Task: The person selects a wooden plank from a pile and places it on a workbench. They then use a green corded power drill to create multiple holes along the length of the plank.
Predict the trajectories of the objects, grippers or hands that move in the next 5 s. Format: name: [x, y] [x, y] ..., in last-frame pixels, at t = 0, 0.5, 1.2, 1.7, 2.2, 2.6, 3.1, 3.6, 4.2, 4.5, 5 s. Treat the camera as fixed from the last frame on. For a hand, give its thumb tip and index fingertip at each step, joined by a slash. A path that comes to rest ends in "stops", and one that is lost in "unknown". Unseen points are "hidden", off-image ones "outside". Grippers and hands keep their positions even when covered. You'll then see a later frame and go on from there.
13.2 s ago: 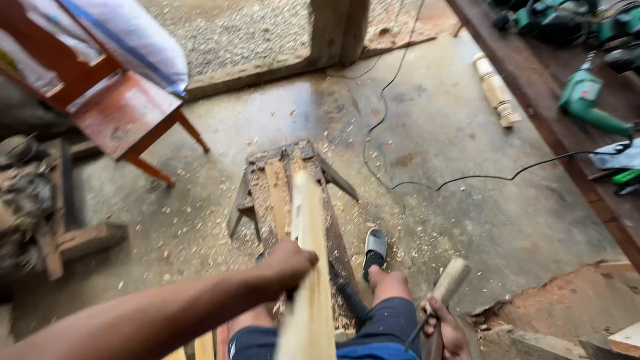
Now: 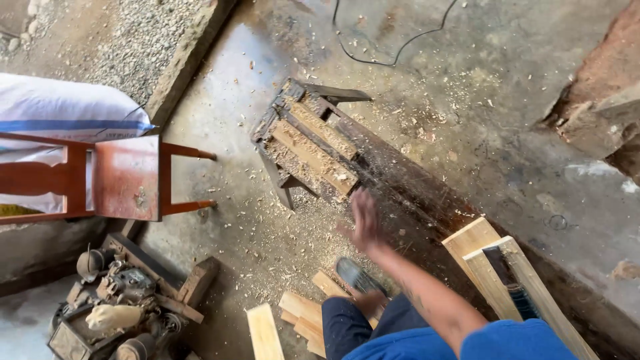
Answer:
long narrow pale wooden plank: hidden hidden [312, 116] [394, 162] [398, 183] [410, 182] [406, 199] [384, 185] [382, 169] [371, 166] [373, 181]
right hand: [336, 219]/[359, 187] [308, 190]/[329, 159] [272, 158]/[319, 122] [405, 180]/[412, 161] [406, 193]/[414, 191] [414, 204]/[428, 180] [475, 282]/[478, 248] [451, 255]/[454, 224] [429, 222]/[441, 207] [404, 214]/[423, 192] [394, 207]/[403, 191]

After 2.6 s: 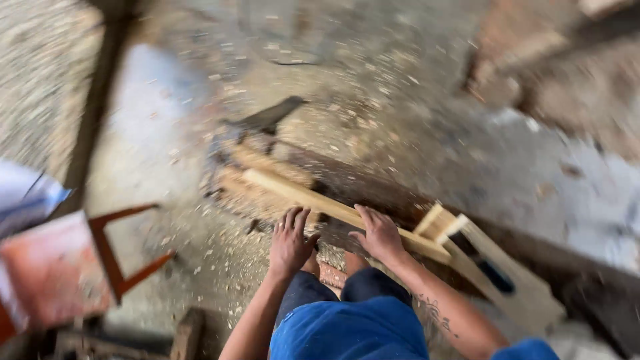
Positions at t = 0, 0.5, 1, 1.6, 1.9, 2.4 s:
long narrow pale wooden plank: [345, 213] [346, 232] [321, 220] [315, 201] [303, 204] [309, 217]
left hand: [319, 239]/[308, 211] [352, 231]/[360, 228] [329, 219]/[341, 219] [318, 211]/[326, 199] [293, 182]/[283, 167] [293, 185]/[286, 176]
right hand: [354, 234]/[361, 208] [426, 293]/[420, 259] [400, 271]/[394, 241] [373, 243]/[379, 224] [348, 244]/[360, 215] [337, 237]/[341, 216]

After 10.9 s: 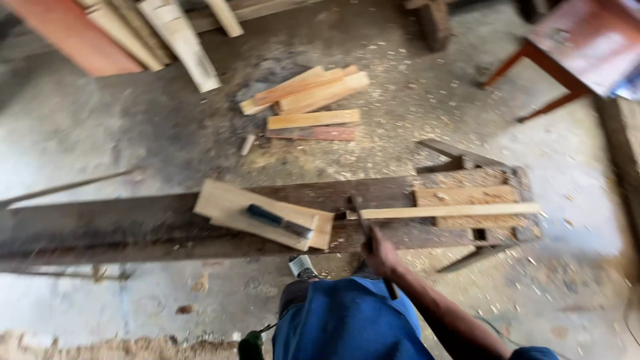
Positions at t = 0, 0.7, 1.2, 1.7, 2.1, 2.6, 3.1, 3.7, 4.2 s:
green corded power drill: hidden hidden [296, 296] [387, 277] [387, 286] [380, 279] [375, 272] [372, 269] [373, 266]
long dark metal bar tool: [372, 245] [271, 241] [113, 235] stops
right hand: [366, 243]/[368, 226] [232, 269]/[223, 241] [332, 301]/[299, 273] [403, 318]/[400, 267] [416, 322]/[405, 271] [415, 310]/[393, 252] [406, 301]/[383, 244] [393, 293]/[379, 241] [385, 291]/[380, 241]

